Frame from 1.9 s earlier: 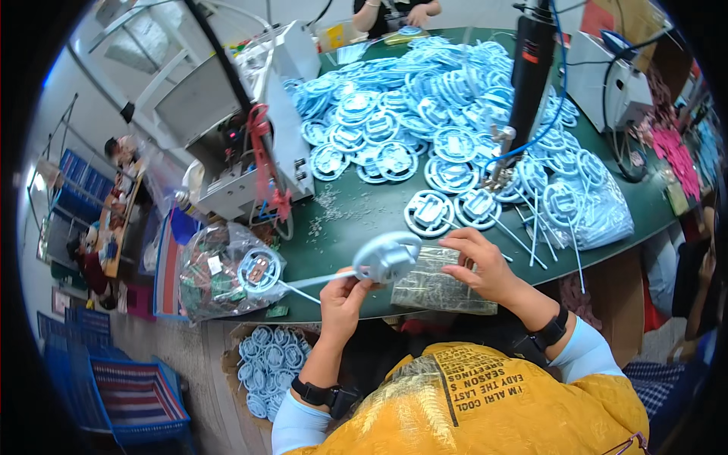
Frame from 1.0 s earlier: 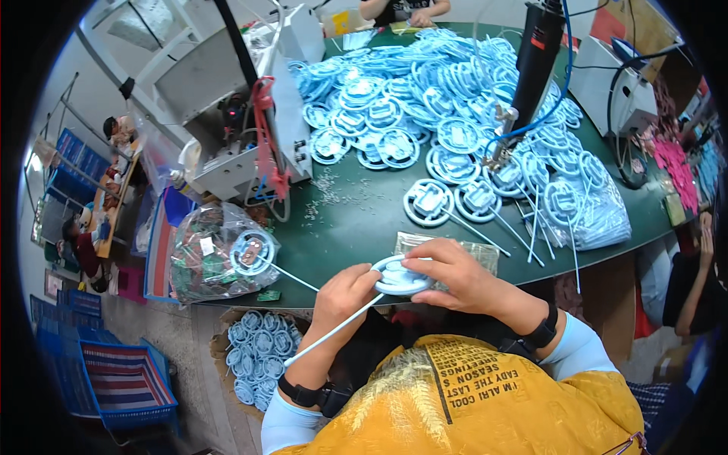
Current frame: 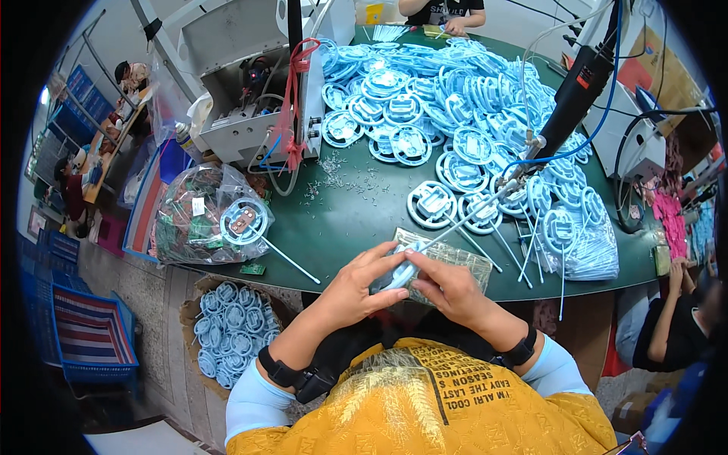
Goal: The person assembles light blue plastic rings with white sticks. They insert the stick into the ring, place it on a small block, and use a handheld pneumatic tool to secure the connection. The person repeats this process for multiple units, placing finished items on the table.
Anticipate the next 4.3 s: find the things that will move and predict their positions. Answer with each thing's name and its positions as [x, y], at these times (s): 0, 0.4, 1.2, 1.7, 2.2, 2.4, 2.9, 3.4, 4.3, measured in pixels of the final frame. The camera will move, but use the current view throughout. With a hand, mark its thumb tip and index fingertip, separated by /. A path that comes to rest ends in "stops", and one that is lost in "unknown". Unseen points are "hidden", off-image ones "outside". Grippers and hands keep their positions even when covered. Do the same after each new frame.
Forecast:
assembled light blue ring with stick: [399, 271] [405, 265] [404, 261] [400, 268] [407, 273] [371, 299] [230, 347] hidden hidden
light blue ring with circuit board and stick: [243, 221] [243, 221] [243, 221] [243, 221] [243, 221] [243, 221] [243, 221] [250, 218] [387, 251]
left hand: [402, 296]/[405, 252] [396, 284]/[397, 262] [403, 267]/[404, 249] [398, 285]/[391, 265] [405, 294]/[399, 274] [363, 300]/[360, 282] [235, 348]/[230, 342] [257, 244]/[250, 213] [430, 288]/[435, 271]
right hand: [413, 285]/[409, 260] [419, 279]/[416, 260] [409, 269]/[410, 250] [433, 294]/[436, 272] [427, 293]/[432, 274] [435, 295]/[436, 280] [414, 283]/[414, 276] [417, 289]/[417, 284] [427, 179]/[433, 166]

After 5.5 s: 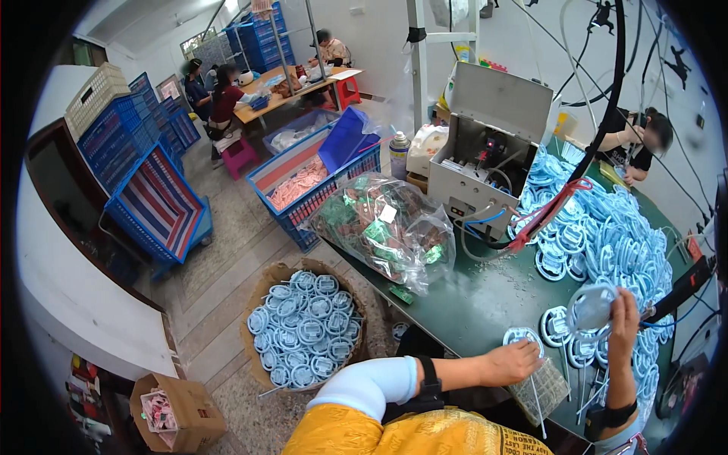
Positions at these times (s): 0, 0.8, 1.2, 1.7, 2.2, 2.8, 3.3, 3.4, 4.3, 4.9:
light blue ring with circuit board and stick: [523, 345] [539, 363] [520, 352] [518, 361] [508, 357] [509, 356] [507, 357] [512, 359] [523, 366] [522, 366]
light blue ring cover: [593, 311] [593, 361] [557, 365] [522, 362] [514, 358] [514, 359] [513, 358] [519, 360] [526, 364] [525, 363]
left hand: [523, 372]/[538, 358] [526, 355]/[529, 344] [506, 354]/[506, 339] [500, 352]/[504, 351] [492, 348]/[498, 345] [496, 350]/[499, 345] [495, 349]/[500, 344] [496, 349]/[501, 346] [504, 357]/[512, 352] [504, 357]/[512, 352]
right hand: [619, 299]/[614, 293] [620, 359]/[621, 348] [573, 348]/[571, 342] [507, 384]/[540, 341] [492, 383]/[527, 335] [486, 382]/[514, 332] [488, 383]/[520, 332] [492, 384]/[525, 337] unknown

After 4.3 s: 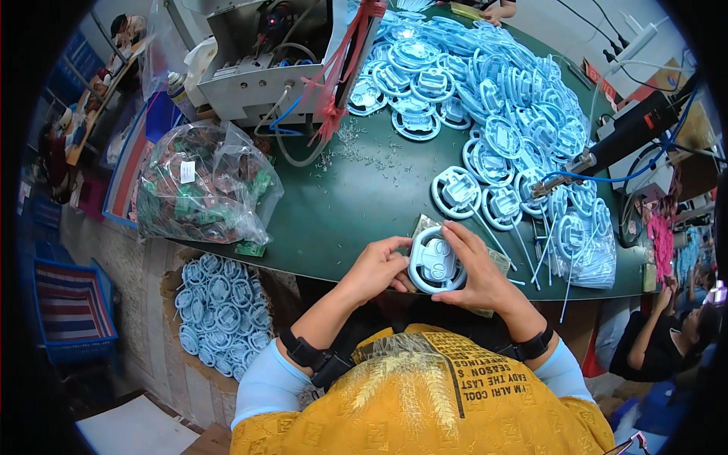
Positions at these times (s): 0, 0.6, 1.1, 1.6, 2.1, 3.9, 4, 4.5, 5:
light blue ring with circuit board and stick: [437, 262] [435, 263] [433, 268] [445, 274] [448, 283] [428, 269] [426, 262] [426, 245] [430, 272]
light blue ring cover: [438, 260] [436, 261] [433, 267] [445, 274] [448, 283] [428, 272] [425, 267] [426, 246] [430, 270]
left hand: [408, 258]/[416, 244] [409, 258]/[416, 244] [415, 265]/[415, 253] [422, 279]/[423, 255] [428, 288]/[432, 269] [394, 274]/[396, 260] [393, 274]/[389, 251] [404, 270]/[396, 234] [396, 278]/[404, 256]

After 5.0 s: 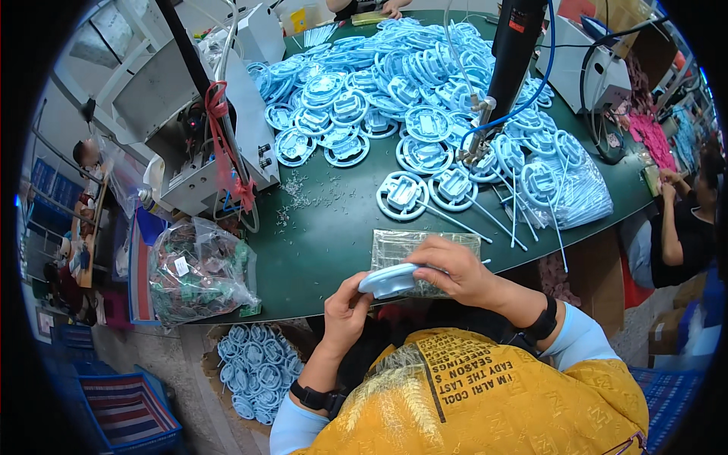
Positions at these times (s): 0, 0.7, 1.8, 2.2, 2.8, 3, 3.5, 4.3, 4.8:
light blue ring with circuit board and stick: [392, 280] [409, 276] [411, 262] stops
light blue ring cover: [392, 278] [409, 275] [412, 263] stops
black pneumatic screwdriver with blue hose: [513, 55] [513, 55] [519, 47] [452, 77] [435, 77] [432, 79] [409, 84] [355, 120] [393, 100]
left hand: [372, 294]/[370, 273] [388, 282]/[390, 265] [390, 267]/[382, 245] [416, 294]/[386, 226] [415, 295]/[383, 229] [415, 295]/[382, 229] [417, 293]/[378, 228] [420, 291]/[394, 243] [419, 288]/[384, 235]
right hand: [417, 277]/[407, 258] [455, 238]/[451, 225] [473, 71]/[465, 29] [409, 110]/[413, 72] [396, 110]/[400, 77] [396, 115]/[400, 82] [382, 119]/[382, 82] [331, 158]/[336, 122] [356, 140]/[357, 93]

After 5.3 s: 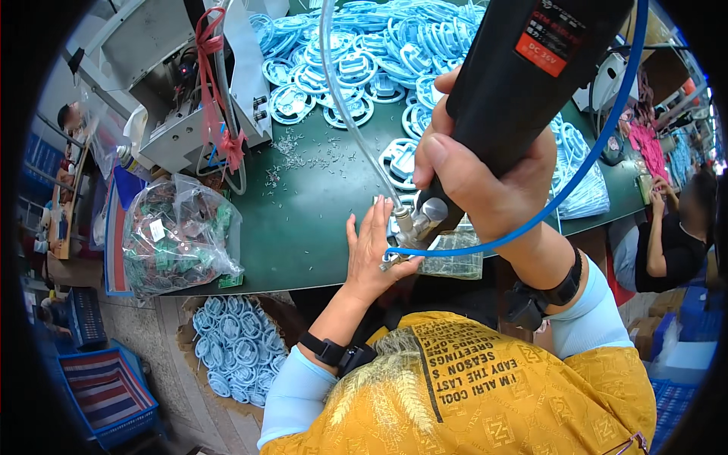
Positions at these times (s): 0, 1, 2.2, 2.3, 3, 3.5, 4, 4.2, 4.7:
black pneumatic screwdriver with blue hose: [518, 91] [573, 79] [541, 58] [536, 57] [532, 55] [573, 84] [573, 72] [567, 76] [558, 76]
right hand: [431, 145]/[436, 77] [504, 99]/[509, 52] [484, 68]/[493, 32] [475, 70]/[485, 34] [472, 93]/[484, 65] [549, 59]/[547, 30] [520, 91]/[523, 53] [509, 97]/[514, 58] [500, 97]/[507, 62]

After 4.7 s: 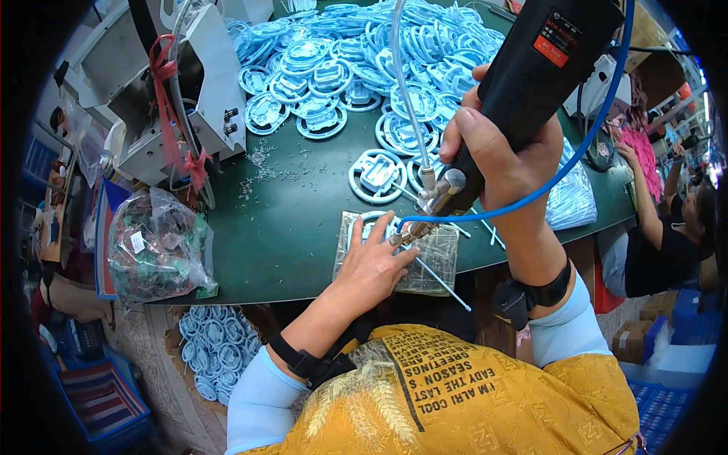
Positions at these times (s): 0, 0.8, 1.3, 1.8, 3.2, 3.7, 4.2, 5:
light blue ring with circuit board and stick: [377, 235] [380, 243] [357, 236] [334, 234] [369, 269] [346, 257] [315, 246] [351, 257]
light blue ring cover: [377, 235] [380, 243] [357, 236] [336, 233] [369, 266] [346, 257] [319, 247] [351, 258]
black pneumatic screwdriver with blue hose: [527, 89] [576, 64] [542, 20] stops
left hand: [404, 270]/[418, 250] [396, 276]/[411, 241] [348, 263]/[343, 222] [327, 254]/[319, 226] [344, 282]/[345, 265] [311, 247]/[321, 244] [292, 246]/[307, 238] [323, 282]/[320, 266]
right hand: [459, 114]/[472, 72] [510, 63]/[525, 43] [586, 135]/[603, 119] [410, 238]/[418, 229] [397, 273]/[393, 254] [416, 256]/[420, 228] [404, 265]/[405, 249] [397, 260]/[398, 242]

